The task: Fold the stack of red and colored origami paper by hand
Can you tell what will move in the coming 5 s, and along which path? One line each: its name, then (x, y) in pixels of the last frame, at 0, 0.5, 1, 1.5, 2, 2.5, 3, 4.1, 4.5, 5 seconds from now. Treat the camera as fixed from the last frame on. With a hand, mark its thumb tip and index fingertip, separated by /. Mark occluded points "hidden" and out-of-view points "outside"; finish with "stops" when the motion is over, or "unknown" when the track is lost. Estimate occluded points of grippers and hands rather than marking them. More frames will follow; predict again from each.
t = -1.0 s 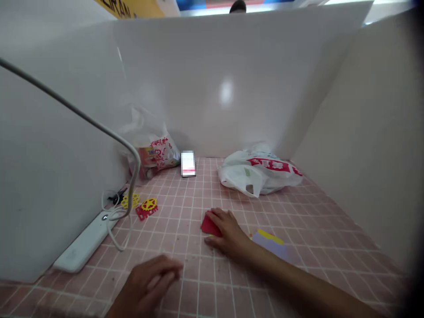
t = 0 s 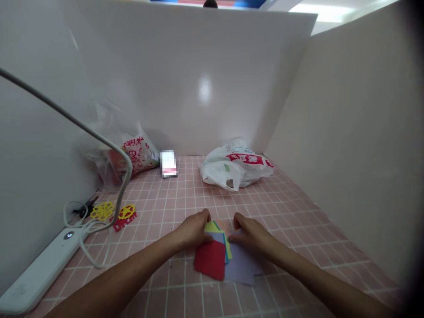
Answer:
stack of colored origami paper: (224, 253) (217, 249) (182, 198) (180, 209) stops
red origami sheet: (210, 259) (209, 259) (194, 234) (182, 215) (187, 213) (184, 216) (185, 207) (187, 212) (190, 213) (193, 217)
left hand: (211, 239)/(212, 222) (204, 241)/(207, 237) (180, 202)/(183, 189) (179, 214)/(179, 192) (183, 213)/(180, 194) (163, 201)/(169, 196) (177, 206)/(180, 203) (183, 211)/(179, 211) (185, 214)/(180, 216) (188, 216)/(182, 219)
right hand: (233, 237)/(234, 229) (241, 250)/(236, 245) (195, 191)/(193, 197) (190, 211)/(185, 202) (194, 208)/(190, 199) (188, 227)/(187, 218) (194, 202)/(195, 216) (193, 211)/(194, 207) (198, 214)/(199, 211) (197, 218)/(199, 215)

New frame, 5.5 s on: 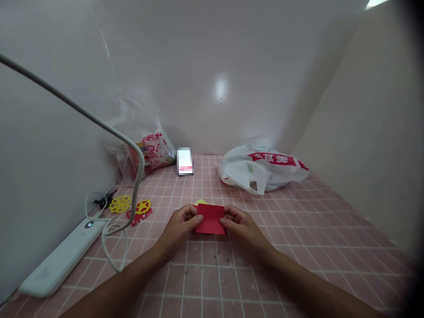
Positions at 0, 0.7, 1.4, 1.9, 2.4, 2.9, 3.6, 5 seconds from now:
left hand: (206, 216)/(196, 220) (205, 216)/(196, 220) (206, 218)/(200, 219) (208, 219)/(204, 218) (202, 216)/(203, 215) (200, 218)/(202, 217) (207, 221)/(205, 212) (203, 219)/(205, 219)
right hand: (218, 219)/(217, 215) (219, 219)/(219, 215) (217, 224)/(217, 222) (216, 223)/(216, 218) (222, 220)/(216, 216) (226, 224)/(219, 224) (218, 221)/(216, 226) (218, 220)/(220, 221)

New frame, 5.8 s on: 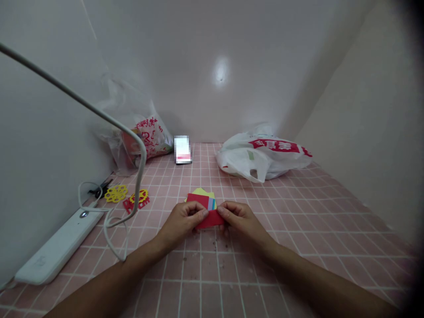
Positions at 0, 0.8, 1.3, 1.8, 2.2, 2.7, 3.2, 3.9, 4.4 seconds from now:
red origami sheet: (210, 219) (210, 222) (210, 221) (214, 211) (212, 212) (213, 217) (211, 218) (211, 223) (209, 219)
right hand: (215, 207)/(218, 219) (211, 212)/(213, 218) (213, 213)/(213, 216) (219, 205)/(220, 211) (215, 209)/(216, 212) (216, 207)/(216, 215) (215, 209)/(215, 215) (215, 211)/(218, 217) (209, 216)/(214, 221)

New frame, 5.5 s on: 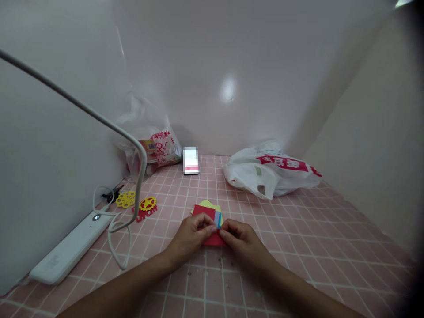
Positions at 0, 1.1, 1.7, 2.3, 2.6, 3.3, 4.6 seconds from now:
red origami sheet: (214, 238) (208, 222) (210, 224) (208, 225) (208, 227) (208, 229) (209, 232)
left hand: (217, 228)/(214, 232) (209, 212)/(206, 219) (210, 219)/(207, 217) (207, 217)/(208, 216) (211, 214)/(210, 215) (211, 216)/(209, 215) (215, 219)/(210, 227)
right hand: (219, 232)/(225, 241) (214, 212)/(217, 220) (216, 218)/(216, 215) (219, 219)/(216, 218) (218, 220)/(214, 221) (215, 215)/(220, 228) (217, 212)/(223, 230)

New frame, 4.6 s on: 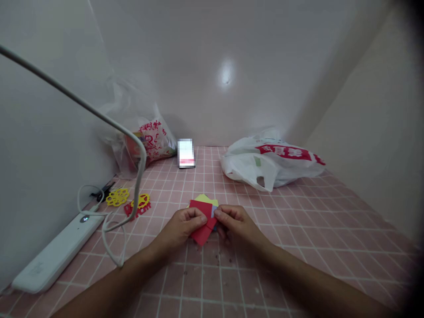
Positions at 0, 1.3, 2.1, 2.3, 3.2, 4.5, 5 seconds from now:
red origami sheet: (204, 231) (210, 223) (208, 229) (208, 226) (208, 229) (207, 222) (207, 219)
left hand: (210, 216)/(206, 224) (210, 220)/(204, 221) (206, 214)/(203, 217) (207, 215)/(203, 214) (208, 217)/(203, 214) (207, 212)/(202, 222) (204, 209)/(204, 220)
right hand: (213, 208)/(219, 227) (209, 217)/(211, 220) (215, 222)/(207, 225) (215, 222)/(208, 218) (210, 214)/(217, 226) (208, 216)/(210, 224) (209, 216)/(210, 225)

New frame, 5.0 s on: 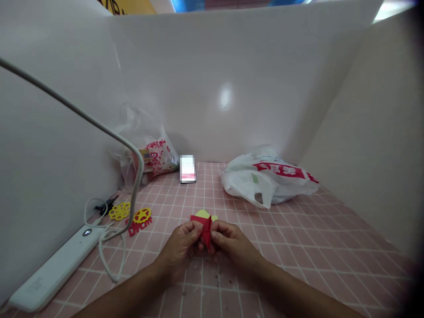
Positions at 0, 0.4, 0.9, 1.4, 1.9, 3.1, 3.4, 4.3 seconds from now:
red origami sheet: (207, 235) (207, 235) (207, 235) (207, 236) (208, 233) (212, 240) stops
left hand: (204, 224)/(204, 236) (204, 223)/(203, 238) (204, 224)/(204, 239) (204, 223)/(203, 235) (210, 238)/(212, 234) (207, 243)/(205, 249) (206, 237)/(209, 234) (209, 230)/(206, 239)
right hand: (209, 232)/(210, 241) (209, 238)/(210, 242) (207, 238)/(210, 244) (209, 239)/(205, 240) (213, 240)/(212, 245) (218, 240)/(213, 237) stops

